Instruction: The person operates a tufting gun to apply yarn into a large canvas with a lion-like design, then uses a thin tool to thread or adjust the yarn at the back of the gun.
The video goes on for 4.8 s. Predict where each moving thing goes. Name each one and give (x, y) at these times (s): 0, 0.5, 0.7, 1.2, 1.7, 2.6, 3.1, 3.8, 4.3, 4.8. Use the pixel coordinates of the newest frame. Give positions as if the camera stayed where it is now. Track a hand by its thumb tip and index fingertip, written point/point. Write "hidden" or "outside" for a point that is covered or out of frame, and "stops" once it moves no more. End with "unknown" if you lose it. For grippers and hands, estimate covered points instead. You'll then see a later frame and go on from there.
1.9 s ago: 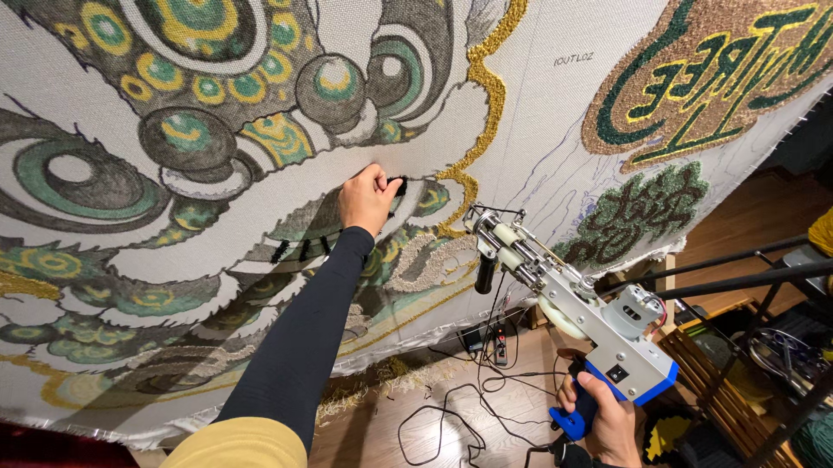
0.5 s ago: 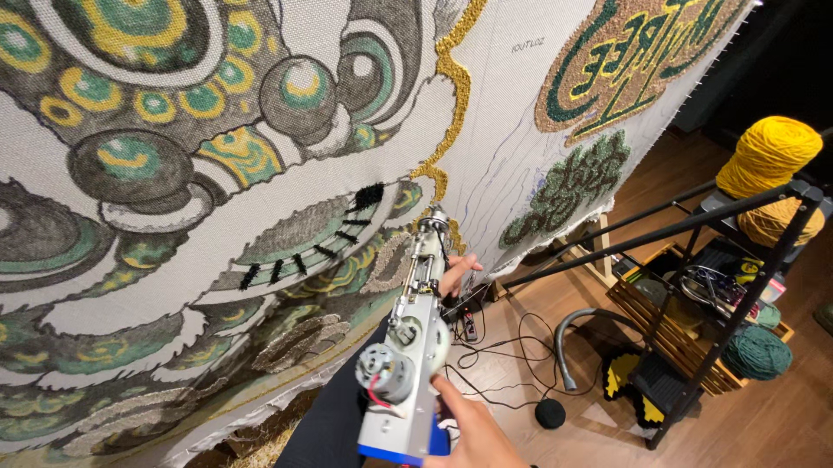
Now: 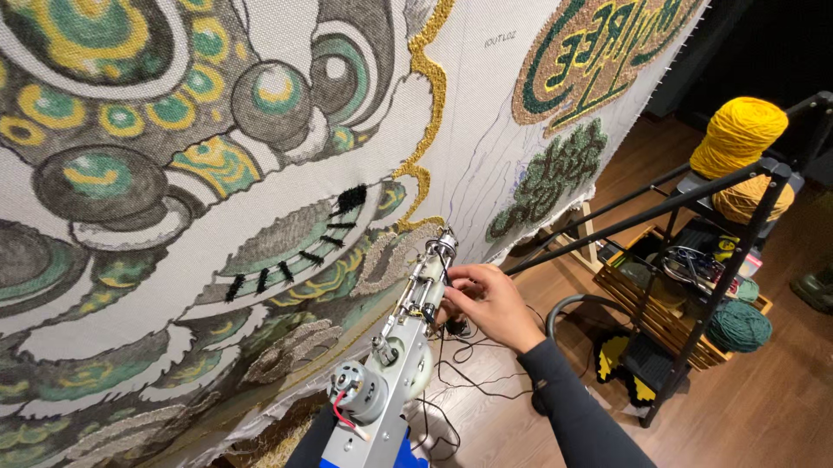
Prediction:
tufting gun: (398, 348) (390, 359) (381, 353) (437, 352) (472, 330) (495, 289) (479, 300) (476, 329) (472, 351) (440, 330)
black yarn strand: (456, 358) (479, 253) (554, 283) (529, 293) (566, 272) (566, 278) (544, 282) (537, 298) (522, 310) (504, 299)
metal scissors: hidden hidden hidden hidden hidden hidden hidden (582, 259) (574, 247) (544, 259)
left hand: (466, 295)/(475, 293) (455, 305)/(463, 298) (458, 307)/(466, 300) (523, 300)/(530, 291) (544, 285)/(545, 293) (544, 261)/(542, 265) (518, 257)/(518, 262) (513, 250)/(514, 255) (507, 261)/(505, 263) (489, 264)/(488, 266)
right hand: (451, 287)/(451, 275) (514, 244)/(505, 245) (588, 240)/(579, 243) (551, 278)/(546, 279) (611, 256)/(610, 262) (644, 275)/(655, 270) (666, 270)/(693, 257) (594, 267)/(576, 257) (564, 251)/(556, 264) (543, 278)/(526, 284)

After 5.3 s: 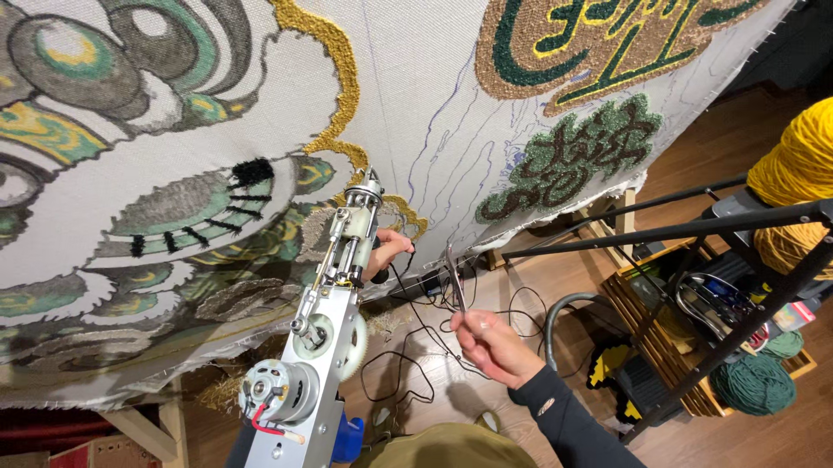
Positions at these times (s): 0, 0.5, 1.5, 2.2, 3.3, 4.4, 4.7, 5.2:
tufting gun: (328, 325) (329, 334) (372, 339) (419, 340) (418, 374) (409, 389) (402, 394) (392, 363)
black yarn strand: (411, 296) (412, 299) (489, 322) (497, 327) (458, 334) (461, 345) (450, 347) (468, 331)
metal scissors: (457, 286) (433, 286) (679, 311) hidden hidden hidden hidden hidden
left hand: (404, 262)/(408, 263) (395, 261)/(399, 264) (454, 273)/(458, 279) (478, 276)/(478, 274) (442, 286)/(433, 286) (424, 302)/(427, 289) (421, 309)/(414, 302) (391, 301)/(417, 308)
right hand: (468, 308)/(450, 324) (443, 303)/(438, 322) (664, 312)/(662, 310) (553, 286)/(546, 282) (450, 293)/(464, 280) (461, 255)/(459, 254) (433, 289)/(428, 284) (469, 260)/(468, 260)

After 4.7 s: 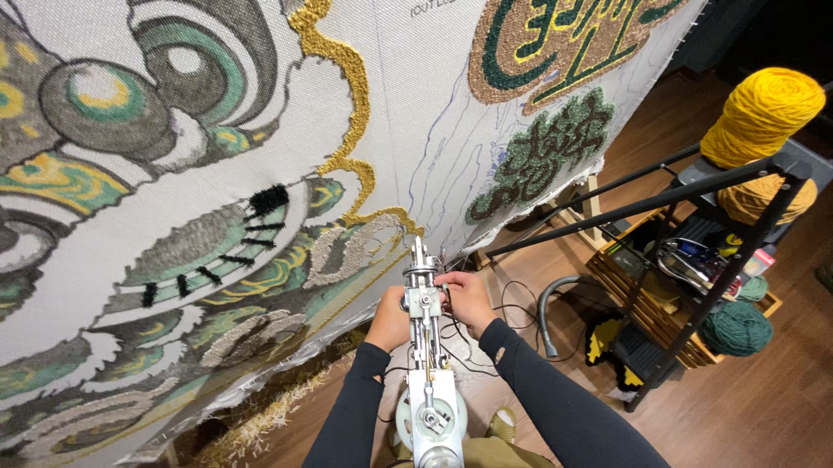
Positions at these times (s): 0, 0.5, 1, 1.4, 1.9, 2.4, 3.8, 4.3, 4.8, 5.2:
tufting gun: (431, 390) (412, 364) (422, 340) (411, 342) (410, 326) (433, 364) (428, 384) (420, 384) (402, 376) (404, 373)
wire threader with red tassel: (451, 256) (451, 256) (450, 263) (447, 258) (438, 216) hidden hidden hidden hidden hidden
left hand: (434, 306)/(425, 300) (400, 306)/(425, 308) (414, 309)/(433, 308) (404, 314)/(418, 312) (412, 294)/(423, 287) (430, 293)/(421, 274) (414, 289)/(416, 279) (421, 297)/(410, 283) (414, 288)/(417, 264) (414, 286)/(416, 261)
right hand: (439, 287)/(433, 283) (460, 258)/(459, 258) (444, 251)/(443, 243) (448, 246)/(451, 247) (449, 199)/(448, 200) (427, 230)/(422, 228) (411, 240)/(401, 234) (383, 253)/(381, 245) (418, 224)/(413, 214) (417, 264)/(415, 252)

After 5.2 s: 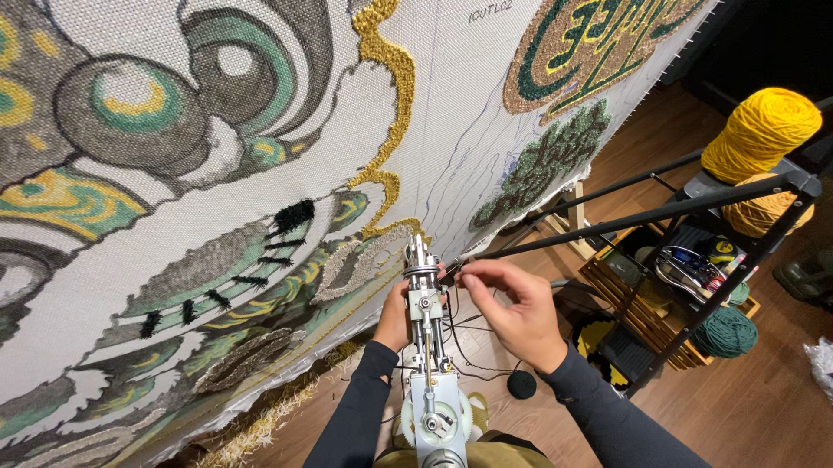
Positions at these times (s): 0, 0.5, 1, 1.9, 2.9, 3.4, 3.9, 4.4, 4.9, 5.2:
tufting gun: (433, 393) (436, 390) (436, 388) (440, 391) (433, 387) (434, 384) (432, 379) (408, 369) (392, 352) (391, 353)
black yarn strand: (471, 341) (471, 341) (471, 341) (471, 341) (471, 341) (459, 299) (458, 290) (467, 325) stops
wire threader with red tassel: hidden hidden hidden hidden (567, 316) (551, 278) (536, 242) (522, 208) (472, 190) (471, 191)
left hand: (441, 299)/(442, 272) (445, 299)/(442, 282) (439, 299)/(433, 290) (438, 300)/(436, 288) (439, 288)/(450, 269) (416, 274)/(433, 279) (418, 271)/(439, 275) (400, 280)/(405, 275) (399, 285)/(377, 295) (394, 289)/(376, 300)
right hand: (470, 282)/(467, 269) (467, 281)/(464, 269) (443, 253)/(442, 240) (425, 246)/(422, 236) (516, 268)/(515, 267) (470, 285)/(461, 284) (474, 274)/(468, 275) (548, 144)/(548, 143) (506, 134)/(509, 130) (502, 131)/(508, 129)

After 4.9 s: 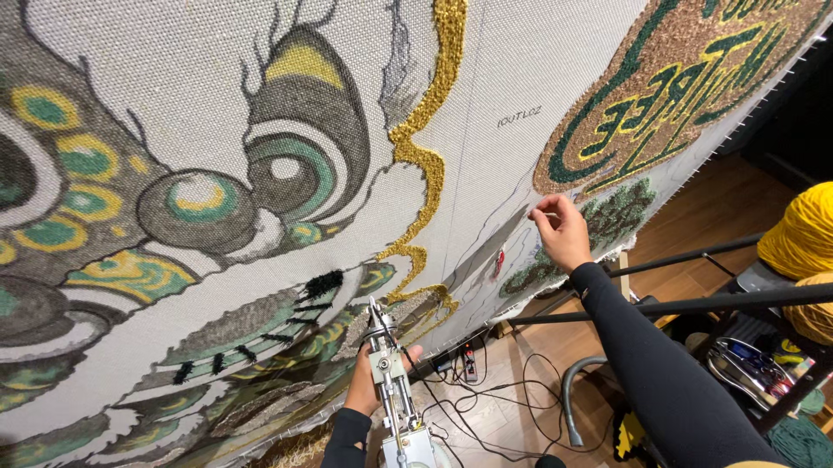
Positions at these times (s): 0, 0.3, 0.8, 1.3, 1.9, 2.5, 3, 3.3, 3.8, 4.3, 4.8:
tufting gun: (404, 423) (403, 423) (399, 428) (413, 426) (487, 401) (517, 387) (530, 408) (532, 430) (520, 444) outside outside
black yarn strand: (482, 403) (482, 403) (482, 403) (482, 403) (509, 302) (595, 318) (617, 331) (621, 350) (622, 369) (587, 410) outside
left hand: (417, 353)/(396, 360) (413, 355)/(395, 364) (405, 366)/(393, 362) (391, 358)/(388, 349) (409, 331)/(397, 343) (427, 336)/(413, 339) (420, 359)/(406, 364) (425, 381)/(411, 388) (415, 408)/(405, 412) outside/(453, 446) outside
right hand: (536, 211)/(539, 207) (532, 209)/(537, 207) (533, 207)/(538, 205) (518, 224)/(526, 215) (581, 322)/(568, 330) (741, 371)/(722, 377) (783, 397)/(761, 407) (803, 412)/(780, 421) (819, 450)/(796, 457) (690, 455)/(672, 446) outside

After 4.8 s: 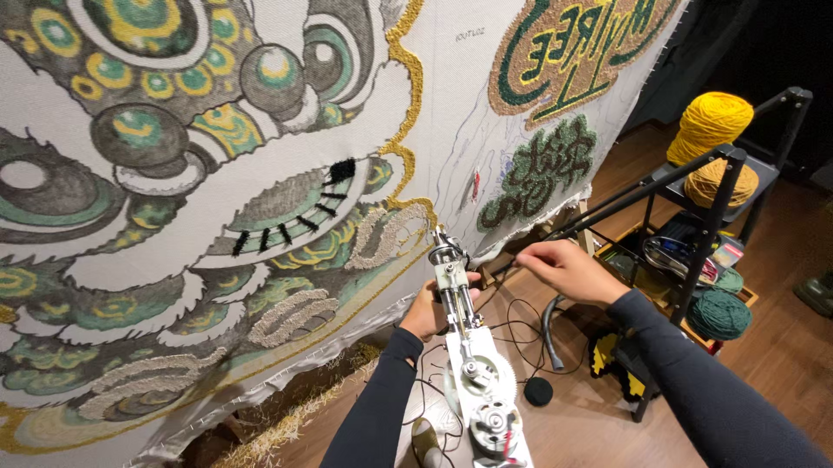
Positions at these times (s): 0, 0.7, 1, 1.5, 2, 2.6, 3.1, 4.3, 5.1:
tufting gun: (474, 364) (359, 356) (269, 387) (254, 402) (167, 438) (199, 430) (213, 416) (283, 354) (236, 323)
black yarn strand: (497, 273) (470, 275) (457, 315) (313, 276) (254, 301) (238, 365) (291, 355) outside outside
left hand: (474, 298)/(476, 278) (375, 286)/(382, 286) (302, 299)/(311, 303) (275, 328)/(283, 329) (198, 355)/(211, 355) (231, 350)/(246, 350) (217, 350)/(232, 350) (222, 336)/(220, 351) (186, 330)/(194, 341)
right hand: (523, 262)/(520, 263) (569, 288)/(567, 278) (660, 311)/(651, 315) (436, 71)/(427, 82) (348, 124)/(347, 135) (223, 366)/(227, 351) (320, 326)/(328, 342) (333, 389)/(326, 365) (281, 399)/(299, 374)

